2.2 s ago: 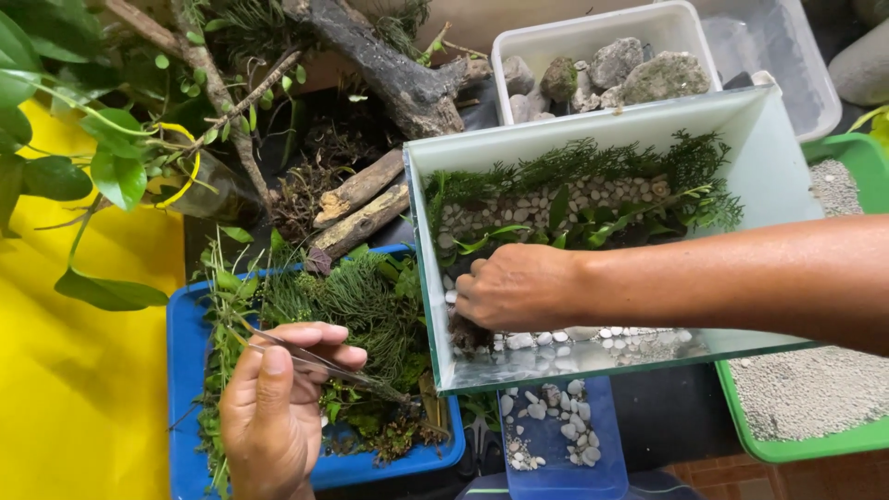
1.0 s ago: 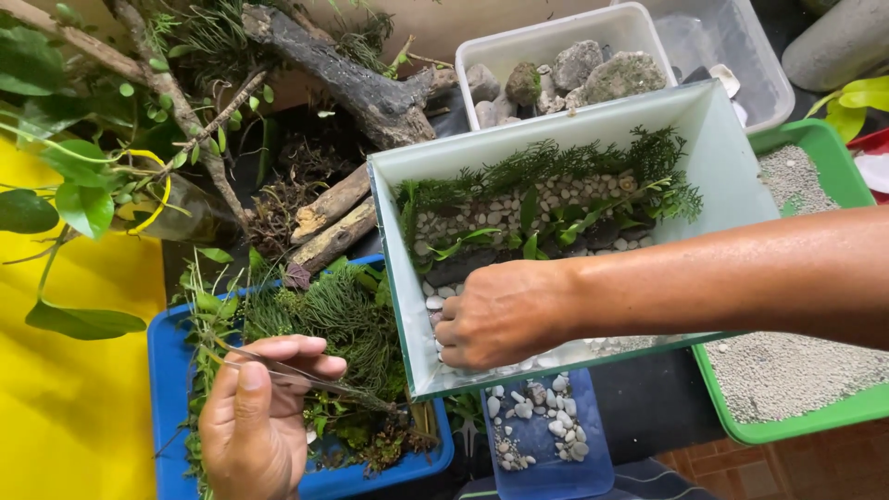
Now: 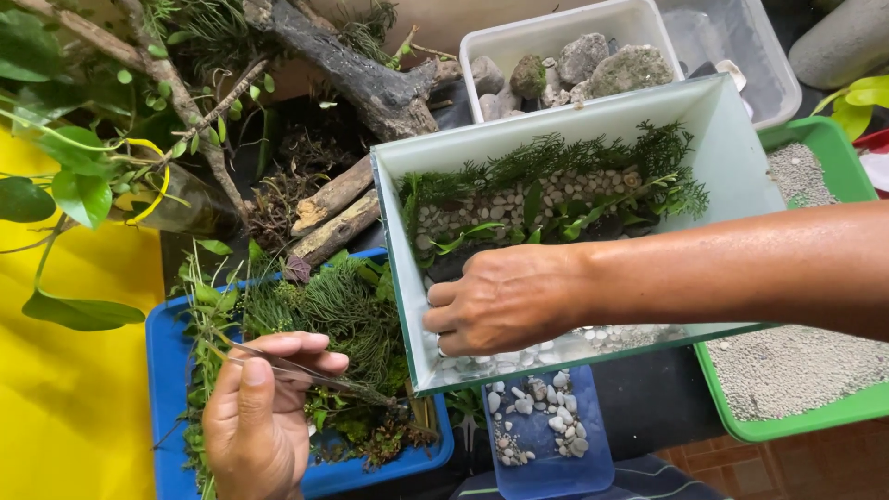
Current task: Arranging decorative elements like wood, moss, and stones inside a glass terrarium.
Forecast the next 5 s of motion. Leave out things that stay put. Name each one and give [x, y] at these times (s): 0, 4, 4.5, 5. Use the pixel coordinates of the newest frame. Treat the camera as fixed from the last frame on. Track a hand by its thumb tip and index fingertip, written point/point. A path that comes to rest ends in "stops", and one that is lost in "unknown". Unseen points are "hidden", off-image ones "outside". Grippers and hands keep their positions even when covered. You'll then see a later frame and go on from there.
curved metal tweezers: [292, 367] hidden hidden [839, 254]
left hand: [256, 366]/[297, 345] [458, 322]/[468, 320] [463, 316]/[475, 300] [452, 323]/[462, 322]

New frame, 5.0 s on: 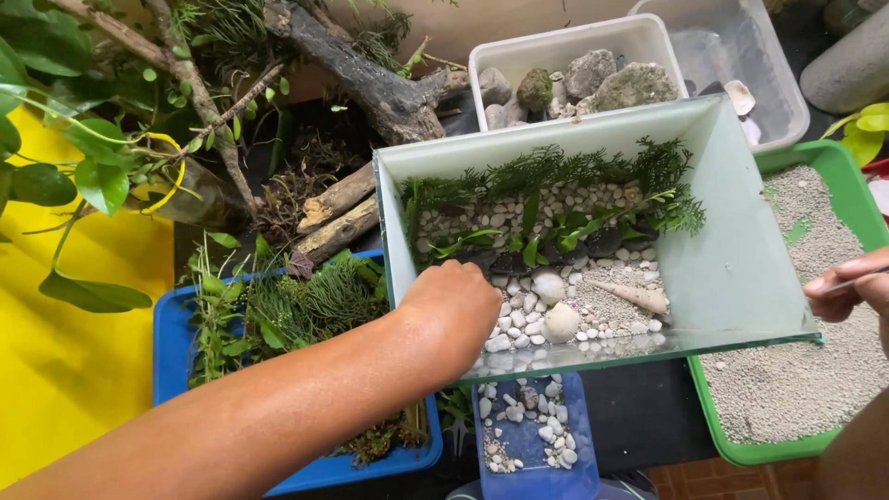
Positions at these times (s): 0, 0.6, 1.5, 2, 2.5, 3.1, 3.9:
left hand: [452, 330]/[462, 330] [459, 347]/[455, 340] [453, 346]/[453, 332] [454, 340]/[459, 333] [461, 337]/[480, 307] [443, 328]/[462, 298] [450, 323]/[456, 296]
right hand: [826, 277]/[823, 291] [863, 272]/[843, 264] [857, 266]/[838, 244] [851, 272]/[829, 249] [848, 267]/[834, 242] [841, 269]/[829, 247] [841, 273]/[833, 250]

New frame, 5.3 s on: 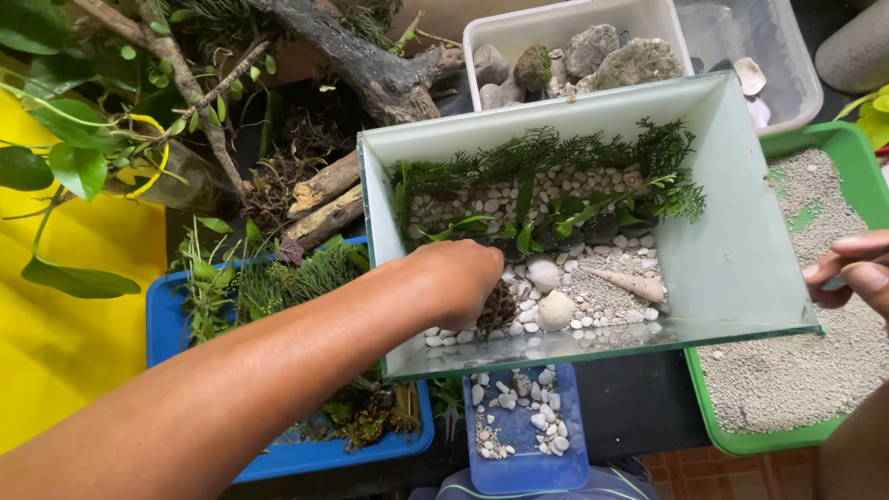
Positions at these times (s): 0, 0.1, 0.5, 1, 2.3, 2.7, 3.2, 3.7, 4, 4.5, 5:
curved metal tweezers: [858, 269] [859, 272] [852, 279] hidden [214, 393] [240, 385] [258, 386] [269, 387] [273, 387] stops
small brown moss clump: [496, 307] [497, 308] [495, 311] hidden [467, 316] [465, 315] stops
left hand: [444, 299]/[482, 286] [446, 301]/[481, 287] [466, 300]/[479, 280] [469, 295]/[502, 308] [181, 387]/[236, 377] [210, 379]/[263, 374] [227, 378]/[280, 372] [241, 376]/[289, 373] [247, 375]/[296, 373] [250, 378]/[299, 375] [254, 377]/[303, 375]
right hand: [854, 267]/[840, 243] [854, 269]/[844, 245] [856, 271]/[845, 244] [873, 280]/[853, 244] [513, 287]/[483, 288] [511, 284]/[461, 282] [513, 285]/[463, 284] [510, 284]/[458, 287] [511, 284]/[452, 288] [505, 293]/[458, 291] [496, 299]/[446, 295]

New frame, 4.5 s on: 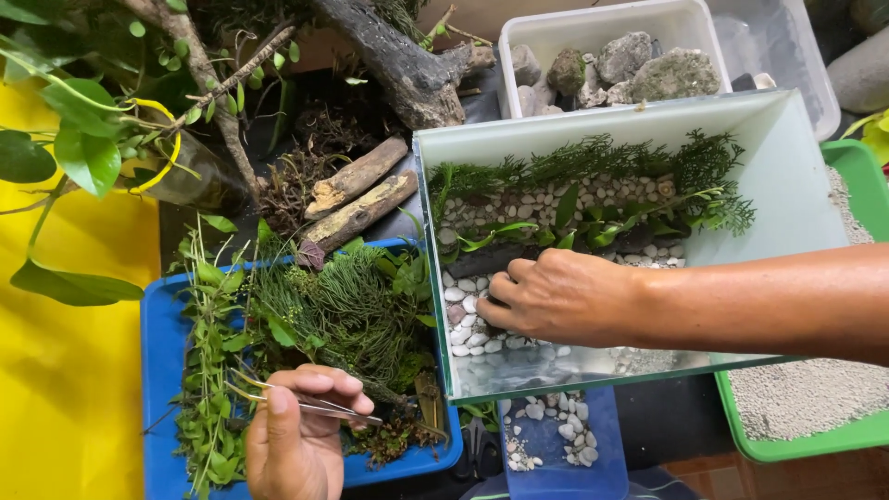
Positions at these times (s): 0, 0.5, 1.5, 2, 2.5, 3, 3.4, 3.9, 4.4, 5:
curved metal tweezers: [301, 403] [309, 403] [515, 246] [860, 136] [852, 164] [826, 169] [810, 172] [802, 175] [798, 176] [795, 179]
left hand: [277, 394]/[327, 389] [283, 393]/[332, 388] [559, 279]/[585, 210] [500, 295]/[506, 319] [522, 321]/[533, 322] [520, 322]/[528, 318] [528, 311]/[542, 293] [525, 312]/[535, 315] [527, 304]/[545, 305] [516, 318]/[538, 320]
right hand: [533, 298]/[484, 296] [522, 304]/[469, 300] [551, 326]/[574, 318] [820, 185]/[779, 176] [815, 213]/[779, 204] [796, 222]/[761, 212] [785, 227]/[751, 219] [777, 229]/[744, 223] [775, 234]/[744, 225] [773, 237]/[746, 230]

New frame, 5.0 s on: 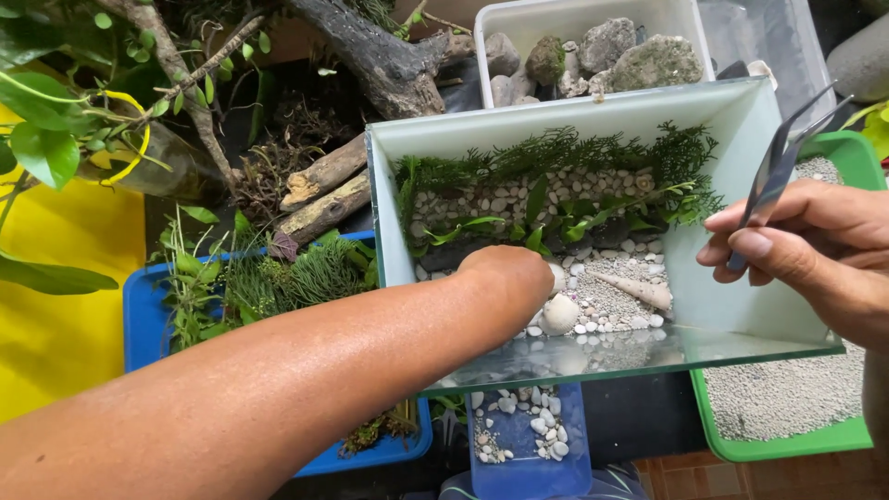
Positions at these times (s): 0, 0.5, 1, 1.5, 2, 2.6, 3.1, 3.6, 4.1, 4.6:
curved metal tweezers: [772, 175] [774, 174] [797, 179] [786, 180] [783, 184] [782, 187] [771, 191] [782, 190] [781, 196] [783, 198]
left hand: [494, 313]/[517, 315] [498, 315]/[519, 314] [466, 344]/[479, 344] [458, 335]/[471, 336] [454, 344]/[464, 345] [461, 340]/[475, 340] [457, 354]/[479, 336] [454, 343]/[466, 344] [452, 347]/[458, 341] [453, 349]/[456, 349]
right hand: [747, 235]/[722, 228] [749, 237]/[724, 229] [766, 233]/[738, 218] [755, 239]/[732, 226] [756, 242]/[730, 224] [757, 246]/[732, 230] [748, 248]/[722, 234] [756, 248]/[731, 230] stops

